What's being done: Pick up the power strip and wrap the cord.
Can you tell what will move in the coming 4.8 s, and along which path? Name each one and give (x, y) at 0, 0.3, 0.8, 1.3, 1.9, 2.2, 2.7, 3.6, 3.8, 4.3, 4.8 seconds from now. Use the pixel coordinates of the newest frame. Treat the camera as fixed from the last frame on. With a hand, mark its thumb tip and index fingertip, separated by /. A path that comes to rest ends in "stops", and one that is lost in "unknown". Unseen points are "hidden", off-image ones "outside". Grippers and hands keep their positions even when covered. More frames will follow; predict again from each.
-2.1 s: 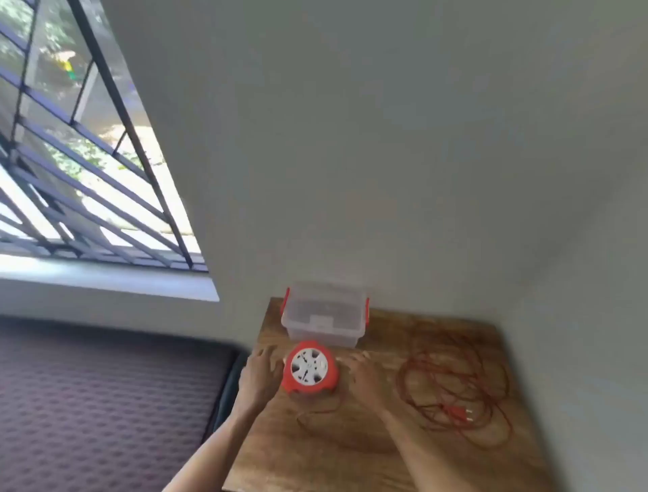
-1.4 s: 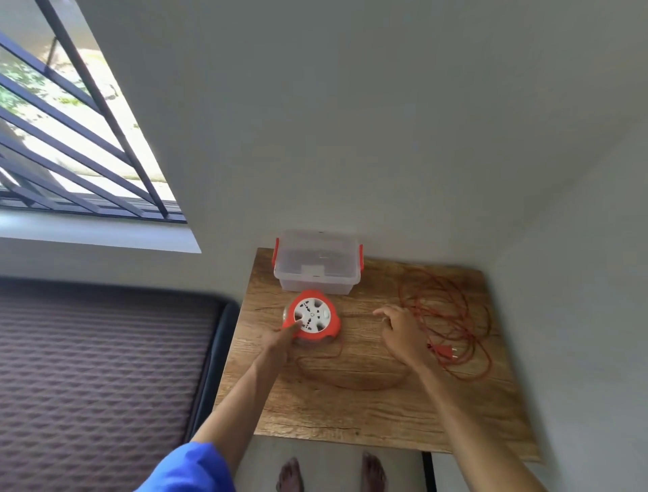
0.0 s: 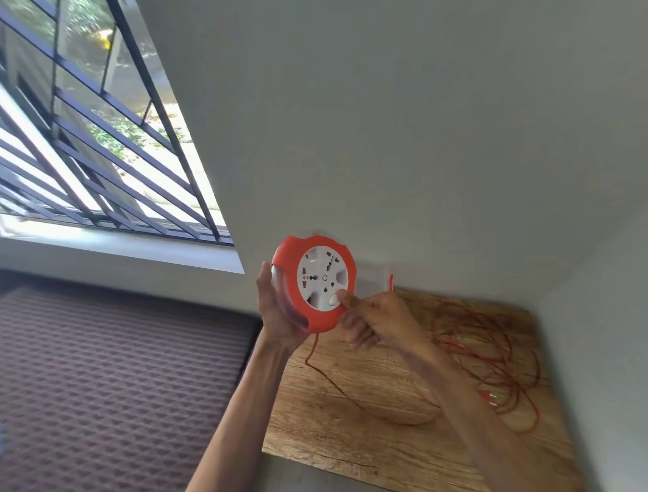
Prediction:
red and white power strip reel: (317, 281) (322, 294) (324, 311) (328, 297) (321, 306) (329, 309) (323, 305) (336, 306) (331, 307) (337, 312) (332, 305)
left hand: (288, 257)/(327, 249) (297, 264)/(335, 265) (299, 276)/(345, 289) (305, 266)/(345, 270) (295, 276)/(338, 280) (304, 274)/(342, 282) (298, 273)/(341, 278) (317, 276)/(354, 280) (306, 277)/(346, 282) (312, 279)/(350, 288) (306, 276)/(344, 279)
right hand: (341, 289)/(341, 321) (334, 300)/(342, 292) (359, 322)/(313, 317) (315, 276)/(340, 295) (342, 325)/(315, 295) (318, 314)/(331, 280) (338, 319)/(319, 300) (347, 289)/(358, 308) (348, 320)/(333, 298) (337, 326)/(331, 290) (342, 303)/(343, 299)

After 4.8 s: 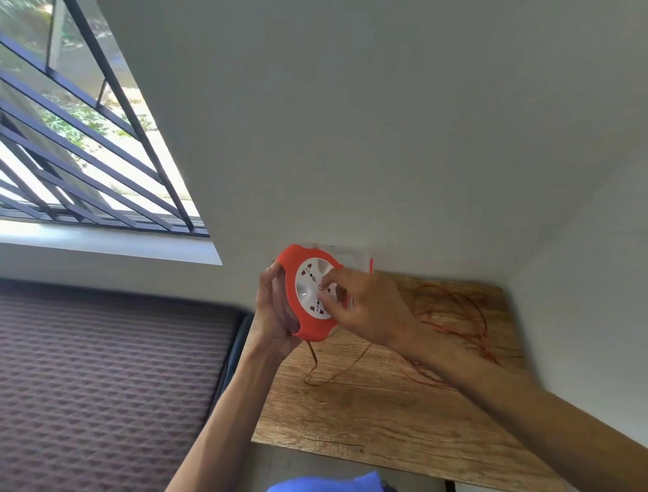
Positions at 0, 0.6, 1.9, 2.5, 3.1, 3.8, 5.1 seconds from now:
red and white power strip reel: (312, 290) (321, 296) (330, 303) (324, 309) (333, 310) (328, 306) (327, 307)
left hand: (284, 262)/(324, 264) (295, 264)/(330, 271) (300, 272)/(344, 279) (297, 276)/(341, 287) (306, 276)/(350, 287) (294, 274)/(338, 284) (301, 272)/(345, 283)
right hand: (322, 288)/(323, 284) (310, 297)/(326, 269) (330, 273)/(355, 302) (343, 326)/(314, 312) (329, 326)/(328, 288) (352, 328)/(324, 315) (358, 322)/(320, 310)

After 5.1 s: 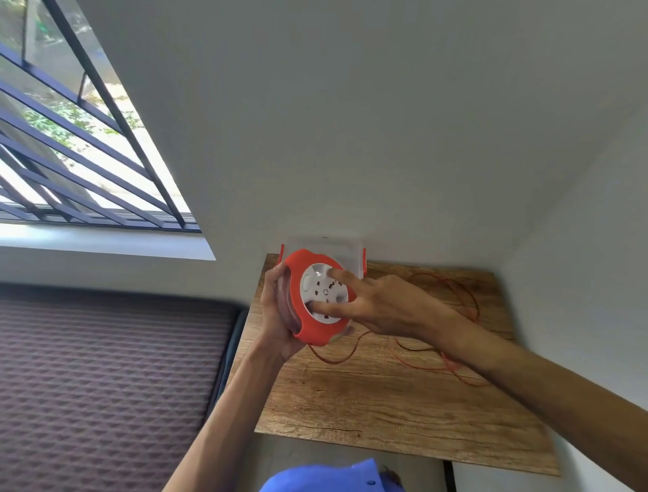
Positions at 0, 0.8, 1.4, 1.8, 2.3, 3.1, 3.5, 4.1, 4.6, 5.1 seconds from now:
red and white power strip reel: (319, 296) (321, 297) (328, 308) (335, 300) (330, 306) (329, 306) (343, 308) (335, 297) (332, 281) (332, 293)
left hand: (292, 261)/(336, 271) (285, 266)/(330, 272) (294, 274)/(341, 286) (304, 268)/(348, 275) (297, 272)/(339, 282) (299, 273)/(346, 284) (320, 273)/(362, 284) (305, 262)/(349, 274) (304, 252)/(345, 259) (305, 260)/(350, 271)
right hand: (350, 309)/(312, 299) (335, 282)/(344, 291) (359, 316)/(317, 314) (331, 271)/(366, 302) (351, 319)/(321, 307) (363, 312)/(325, 312) (327, 303)/(353, 293) (365, 301)/(325, 298) (338, 254)/(356, 274) (340, 305)/(322, 278)

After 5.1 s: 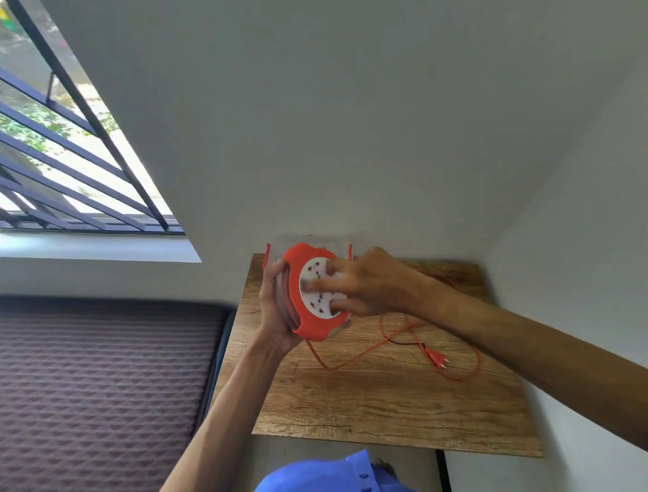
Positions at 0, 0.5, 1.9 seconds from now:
red and white power strip reel: (316, 290) (307, 279) (319, 286)
left hand: (288, 259)/(333, 268) (277, 252)/(315, 255) (286, 259)/(327, 260)
right hand: (325, 303)/(306, 276) (316, 275)/(303, 256) (312, 292)/(318, 261)

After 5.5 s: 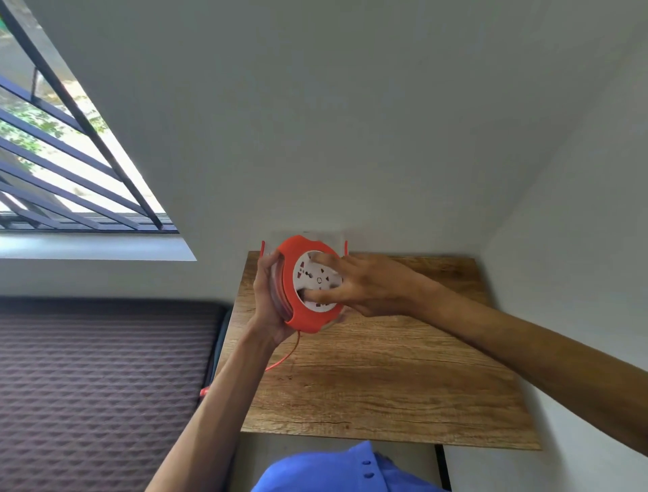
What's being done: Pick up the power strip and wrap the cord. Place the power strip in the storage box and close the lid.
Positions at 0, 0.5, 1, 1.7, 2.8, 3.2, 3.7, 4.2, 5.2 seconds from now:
red and white power strip reel: hidden (322, 278) (317, 275) (390, 303) (365, 293) stops

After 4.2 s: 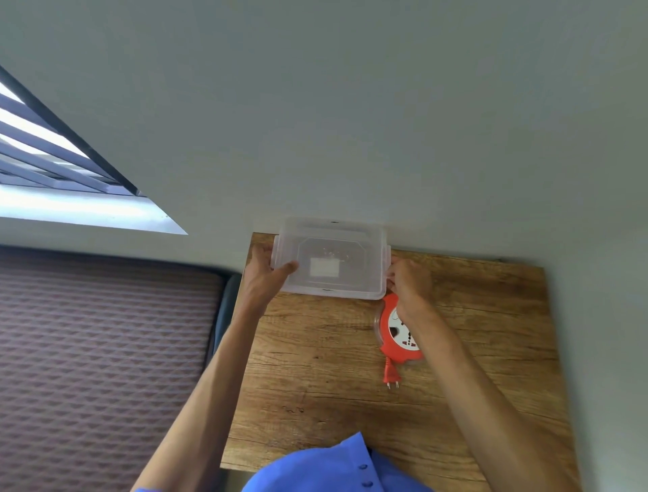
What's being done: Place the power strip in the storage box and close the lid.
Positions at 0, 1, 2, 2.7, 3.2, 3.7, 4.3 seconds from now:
red and white power strip reel: (404, 329) (404, 329) (413, 337) (417, 324) (378, 352) (325, 275) (323, 256)
clear plastic box lid: (331, 259) (333, 253) (313, 331) (308, 339) stops
left hand: (298, 262)/(275, 249) (285, 253)/(278, 247) (258, 334)/(254, 321) (251, 334)/(246, 330) (360, 337)/(357, 331) (303, 269)/(306, 263) (305, 257)/(290, 248)
right hand: (392, 277)/(383, 270) (390, 260)/(387, 258) (404, 337)/(406, 333) (423, 328)/(433, 320) (387, 338)/(387, 322) (401, 268)/(361, 280) (356, 267)/(355, 243)

